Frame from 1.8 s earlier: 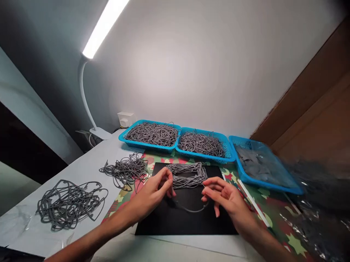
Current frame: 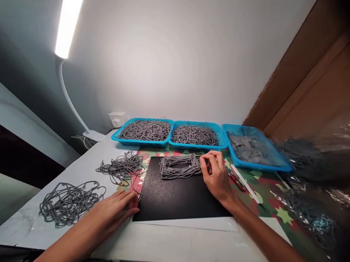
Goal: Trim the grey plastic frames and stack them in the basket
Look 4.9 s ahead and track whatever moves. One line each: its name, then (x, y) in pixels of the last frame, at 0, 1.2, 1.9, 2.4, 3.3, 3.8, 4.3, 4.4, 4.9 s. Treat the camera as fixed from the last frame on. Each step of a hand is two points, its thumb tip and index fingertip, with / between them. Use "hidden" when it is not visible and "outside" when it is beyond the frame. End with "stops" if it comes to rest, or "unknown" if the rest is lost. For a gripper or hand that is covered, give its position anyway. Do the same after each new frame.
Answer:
thin grey plastic frame: (137, 195) (174, 205) (186, 191) (190, 197) (188, 191) (191, 184) (187, 183) (189, 189) (189, 188)
left hand: (137, 206)/(133, 210) (183, 211)/(181, 217) (174, 200)/(176, 203) (175, 193)/(179, 192) (175, 188)/(180, 184) (174, 187)/(175, 190) (172, 178)/(170, 184) (171, 175)/(169, 182) (173, 181)/(168, 186)
right hand: (203, 159)/(201, 160) (180, 201)/(173, 199) (189, 178)/(181, 176) (213, 198)/(202, 193) (207, 179)/(202, 170) (210, 172)/(208, 171) (202, 171)/(205, 172) (202, 174)/(204, 176) (202, 179)/(205, 182)

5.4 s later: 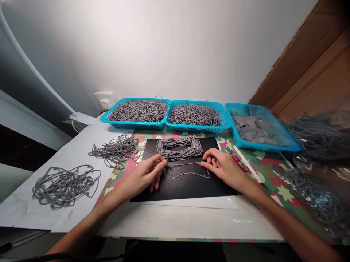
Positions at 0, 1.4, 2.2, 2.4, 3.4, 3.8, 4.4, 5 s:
thin grey plastic frame: (188, 171) (181, 154) (178, 147) stops
left hand: (169, 161)/(165, 170) (165, 146)/(162, 150) (163, 144)/(161, 148) (162, 143)/(160, 147) (162, 143)/(160, 145) stops
right hand: (200, 162)/(204, 163) (195, 145)/(197, 147) (191, 137)/(193, 140) (192, 136)/(193, 139) (193, 137)/(193, 140) (194, 137)/(193, 139) (194, 138)/(191, 138) (195, 137)/(194, 139)

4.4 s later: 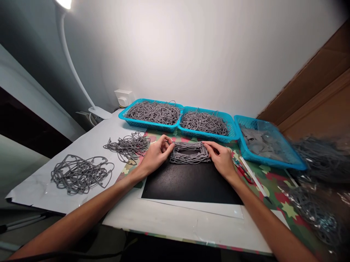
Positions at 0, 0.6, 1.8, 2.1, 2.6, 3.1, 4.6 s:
thin grey plastic frame: hidden hidden hidden hidden (111, 164) (187, 185) (186, 182)
left hand: (175, 145)/(172, 145) (176, 144)/(171, 145) (145, 154)/(143, 152) (142, 156)/(140, 158) (130, 133)/(130, 134) (194, 171)/(189, 176) (176, 184)/(169, 178)
right hand: (205, 144)/(200, 144) (206, 144)/(203, 145) (215, 141)/(215, 142) (217, 142)/(218, 141) (211, 149)/(208, 147) (192, 176)/(190, 180) (204, 168)/(201, 167)

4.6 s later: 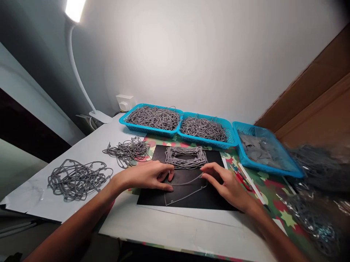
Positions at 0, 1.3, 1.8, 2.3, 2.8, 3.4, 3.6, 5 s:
thin grey plastic frame: (185, 189) (187, 183) (192, 169) (195, 171) (194, 169) (194, 166) (194, 165) (191, 162)
left hand: (175, 191)/(168, 184) (175, 181)/(168, 181) (180, 160)/(174, 169) (184, 162)/(178, 164) (182, 157)/(175, 161) (180, 153)/(174, 158) (180, 153)/(174, 158) (178, 153)/(176, 157)
right hand: (203, 174)/(201, 173) (201, 173)/(203, 175) (209, 163)/(209, 166) (212, 161)/(210, 163) (212, 161)/(210, 162) (214, 160)/(212, 159) (214, 160)/(213, 159) (210, 159)/(212, 157)

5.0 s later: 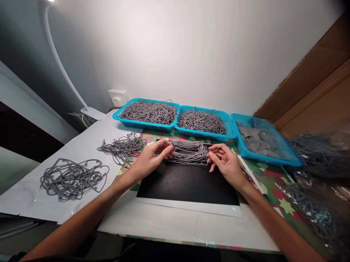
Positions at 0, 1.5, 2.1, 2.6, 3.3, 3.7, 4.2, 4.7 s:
thin grey plastic frame: hidden hidden (127, 147) (114, 128) (129, 143) (129, 144) (144, 203) (215, 202)
thin grey plastic frame: hidden hidden hidden hidden hidden hidden (135, 192) (184, 196)
left hand: (175, 147)/(174, 152) (139, 156)/(139, 153) (136, 136)/(132, 141) (99, 98)/(99, 101) (137, 127)/(137, 130) (131, 144)/(136, 135) (131, 151)/(142, 152) (129, 149)/(135, 142)
right hand: (208, 152)/(210, 150) (209, 155)/(206, 155) (211, 154)/(208, 154) (211, 155)/(208, 155) (181, 165)/(180, 151) (119, 122)/(122, 139) (140, 215)/(144, 213) (220, 196)/(205, 192)

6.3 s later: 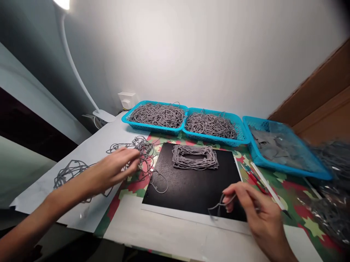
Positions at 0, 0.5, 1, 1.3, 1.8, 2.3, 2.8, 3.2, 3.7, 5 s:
thin grey plastic frame: (227, 204) (218, 199) (215, 201) (200, 224) (206, 206) (208, 199) (206, 196) (208, 194) (203, 179) (204, 184)
thin grey plastic frame: (155, 180) (159, 179) (140, 150) hidden hidden hidden hidden hidden hidden hidden
left hand: (141, 162)/(136, 168) (157, 173)/(153, 177) (147, 143)/(147, 143) (199, 206)/(198, 213) (210, 213)/(211, 197) (197, 188)/(189, 192) (193, 180)/(188, 186) (191, 180)/(186, 185) (176, 176)/(177, 181) (182, 176)/(183, 178)
right hand: (240, 187)/(229, 197) (222, 193)/(215, 196) (212, 208)/(208, 200) (219, 207)/(204, 204) (225, 202)/(211, 189) (222, 181)/(219, 185) (220, 181)/(224, 188) (222, 185)/(226, 189) (230, 187)/(230, 189) (232, 181)/(228, 177)

